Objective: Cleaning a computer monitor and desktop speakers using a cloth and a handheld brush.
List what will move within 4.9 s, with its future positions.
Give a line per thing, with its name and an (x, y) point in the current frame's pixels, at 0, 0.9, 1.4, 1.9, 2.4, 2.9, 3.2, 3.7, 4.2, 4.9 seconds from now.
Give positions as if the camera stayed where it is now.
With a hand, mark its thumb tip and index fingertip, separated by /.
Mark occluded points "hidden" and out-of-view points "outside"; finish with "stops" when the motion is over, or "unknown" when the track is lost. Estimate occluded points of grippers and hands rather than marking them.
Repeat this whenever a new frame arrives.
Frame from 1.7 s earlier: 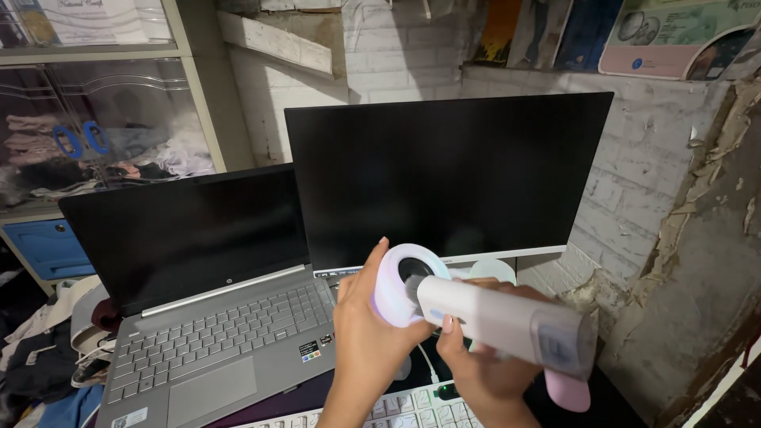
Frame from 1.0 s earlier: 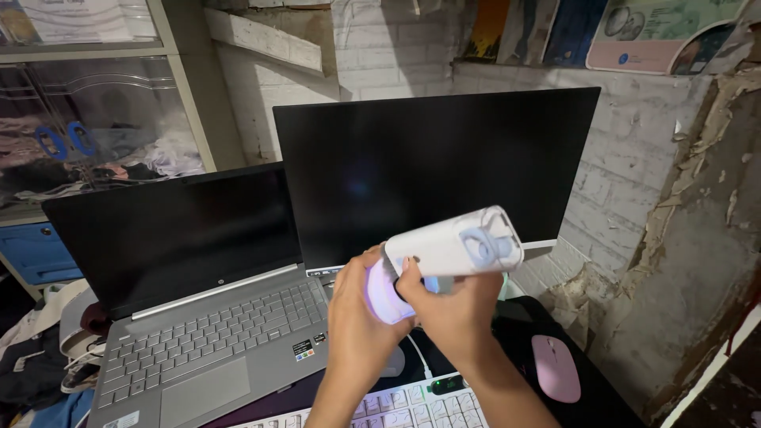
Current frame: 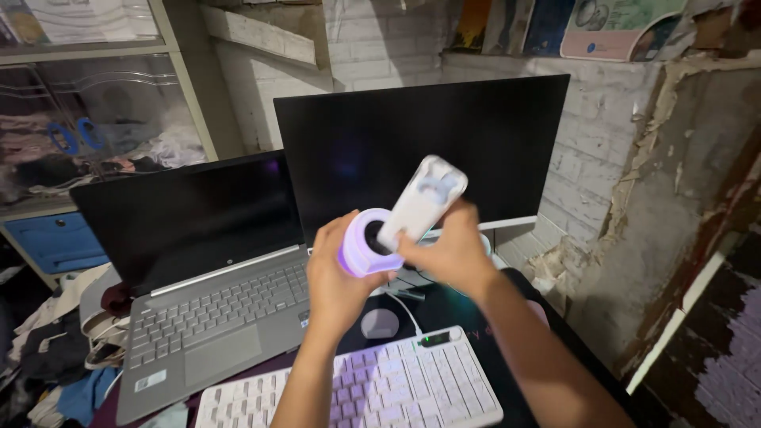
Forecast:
round white light-up speaker: (370, 244) (411, 258) (405, 264) (391, 245) (394, 252) (394, 255) (398, 258) (409, 276) stops
white handheld cleaning brush: (420, 206) (480, 202) (458, 206) (449, 217) (457, 206) (443, 207) (473, 216) (489, 244) (481, 264) (494, 248)
left hand: (393, 276)/(358, 216) (426, 297)/(396, 227) (431, 301)/(403, 225) (419, 285)/(384, 213) (413, 294)/(381, 223) (420, 284)/(388, 222) (426, 295)/(386, 224) (448, 308)/(391, 239) (442, 305)/(393, 241) (436, 307)/(397, 245)
right hand: (400, 238)/(408, 210) (444, 231)/(473, 197) (421, 234)/(441, 206) (414, 252)/(426, 224) (427, 239)/(449, 201) (410, 238)/(430, 210) (434, 243)/(445, 221) (447, 274)/(474, 229) (441, 290)/(477, 241) (456, 261)/(490, 236)

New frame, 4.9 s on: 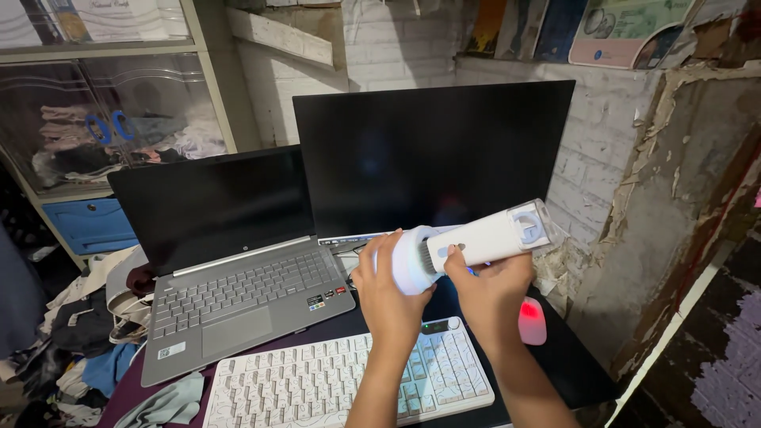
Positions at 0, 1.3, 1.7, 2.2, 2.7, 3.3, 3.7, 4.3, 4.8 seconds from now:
white handheld cleaning brush: (485, 239) (489, 233) (485, 239) (489, 228) (485, 231) (492, 225) (492, 231) (485, 227) (469, 230)
right hand: (451, 249)/(482, 229) (454, 237)/(488, 224) (451, 243)/(485, 231) (458, 228)/(492, 219) (451, 231)/(486, 221) (459, 226)/(495, 217) (460, 233)/(496, 224) (456, 227)/(483, 217) (434, 240)/(462, 224)

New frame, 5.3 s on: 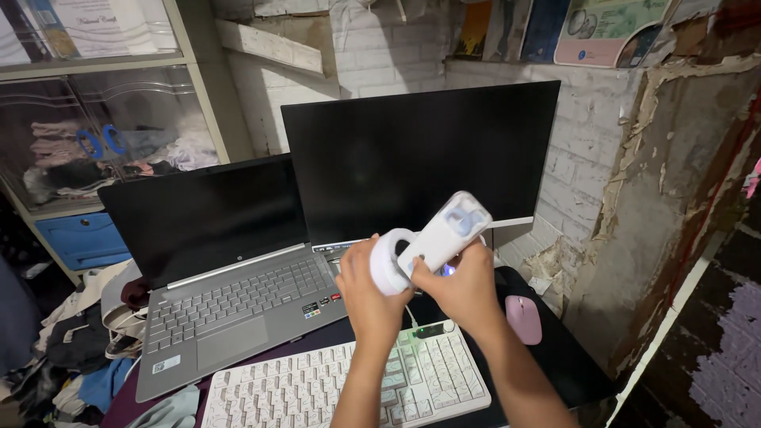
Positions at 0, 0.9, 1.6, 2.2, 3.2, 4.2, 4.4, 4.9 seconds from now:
round white light-up speaker: (389, 264) (387, 263) (387, 265) (385, 261) (390, 253) (385, 248) (383, 246) (391, 263)
white handheld cleaning brush: (442, 235) (429, 202) (423, 201) (435, 205) (448, 198) (465, 228) (456, 235) (433, 232)
left hand: (413, 283)/(375, 237) (411, 290)/(368, 233) (408, 296)/(371, 235) (404, 291)/(366, 234) (409, 283)/(372, 227) (410, 270)/(359, 227) (408, 269)/(360, 228) (424, 288)/(379, 238)
right hand: (414, 263)/(431, 237) (404, 229)/(414, 178) (404, 230)/(407, 186) (416, 232)/(424, 196) (424, 223)/(440, 199) (432, 240)/(446, 226) (424, 247)/(446, 232) (413, 257)/(428, 231)

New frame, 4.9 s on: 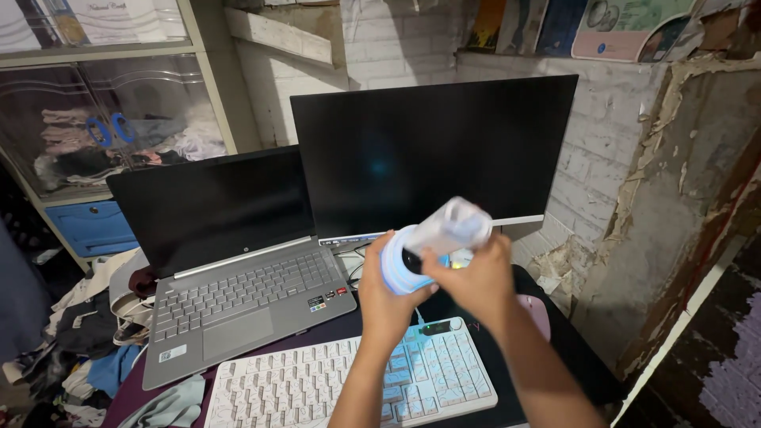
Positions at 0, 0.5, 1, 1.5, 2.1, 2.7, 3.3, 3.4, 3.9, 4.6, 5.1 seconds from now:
round white light-up speaker: (404, 262) (404, 266) (406, 268) (404, 274) (406, 275) (406, 276) (412, 273) (418, 275) (418, 277) (423, 277) (416, 274)
white handheld cleaning brush: (447, 232) (456, 242) (455, 246) (564, 251) (511, 261) (456, 242) (458, 240) (464, 227) (463, 245) (471, 226) (460, 235)
left hand: (436, 287)/(392, 236) (430, 293)/(389, 242) (437, 296)/(396, 244) (431, 300)/(381, 245) (438, 304)/(388, 248) (435, 303)/(392, 247) (435, 302)/(400, 244) (437, 304)/(405, 247) (436, 307)/(405, 249) (442, 309)/(407, 250) (441, 302)/(409, 244)
right hand: (426, 256)/(443, 230) (435, 264)/(448, 229) (432, 265)/(441, 234) (534, 252)/(548, 239) (475, 276)/(518, 230) (431, 271)/(452, 232) (438, 271)/(453, 234) (442, 251)/(465, 218) (447, 271)/(462, 238) (450, 246)/(472, 219) (438, 262)/(452, 232)

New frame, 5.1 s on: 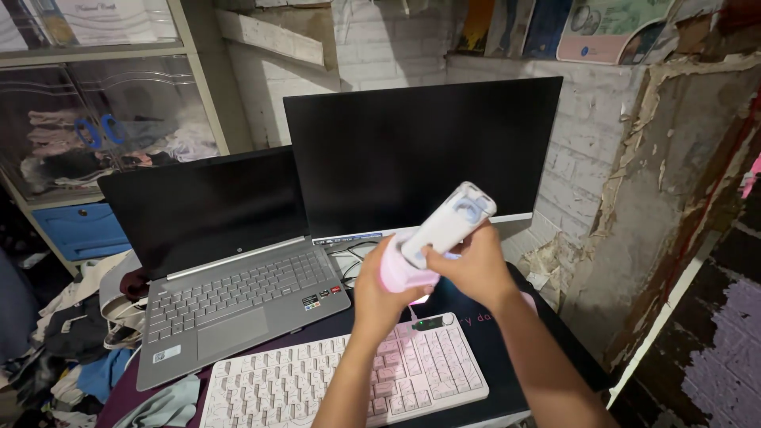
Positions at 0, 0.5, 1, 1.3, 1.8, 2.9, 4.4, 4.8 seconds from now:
round white light-up speaker: (405, 265) (405, 265) (411, 265) (404, 274) (390, 262) stops
white handheld cleaning brush: (447, 226) (448, 228) (467, 207) (433, 221) (441, 245) (444, 240) (453, 261) (450, 249)
left hand: (430, 291)/(398, 236) (430, 291)/(396, 235) (431, 295)/(396, 237) (428, 299)/(396, 240) (409, 274)/(380, 246) (424, 271)/(366, 257) (423, 273)/(364, 255) (424, 267)/(365, 250)
right hand: (426, 252)/(439, 223) (428, 253)/(440, 227) (439, 227)/(452, 208) (411, 246)/(423, 225) (412, 263)/(424, 245) (411, 256)/(423, 241) (419, 269)/(430, 259) (416, 259)/(425, 249)

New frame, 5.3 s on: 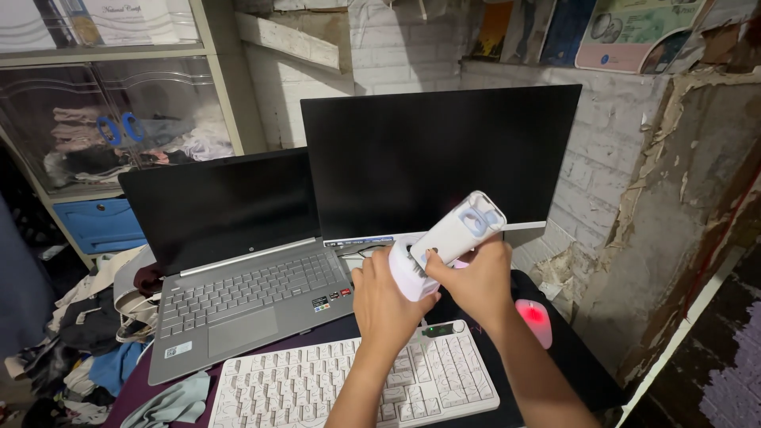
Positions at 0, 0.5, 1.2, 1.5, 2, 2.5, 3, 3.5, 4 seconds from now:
round white light-up speaker: (410, 271) (419, 275) (406, 267) (402, 265) (404, 274) (393, 266) (403, 266) (400, 272) (400, 275)
white handheld cleaning brush: (455, 233) (452, 206) (477, 227) (480, 246) (470, 238) (437, 281) (486, 251) (466, 266) (452, 258)
left hand: (435, 298)/(392, 249) (438, 302)/(403, 249) (436, 288)/(381, 257) (434, 281)/(377, 260) (404, 258)/(396, 265) (385, 255)/(382, 259) (381, 250)/(377, 257) (395, 247)/(400, 254) (389, 247)/(400, 258)
right hand: (429, 255)/(445, 234) (424, 226)/(454, 201) (446, 241)/(471, 228) (446, 255)/(464, 247) (438, 245)/(456, 240) (408, 288)/(427, 267) (460, 255)/(477, 242) (438, 273)/(457, 255) (424, 270)/(440, 251)

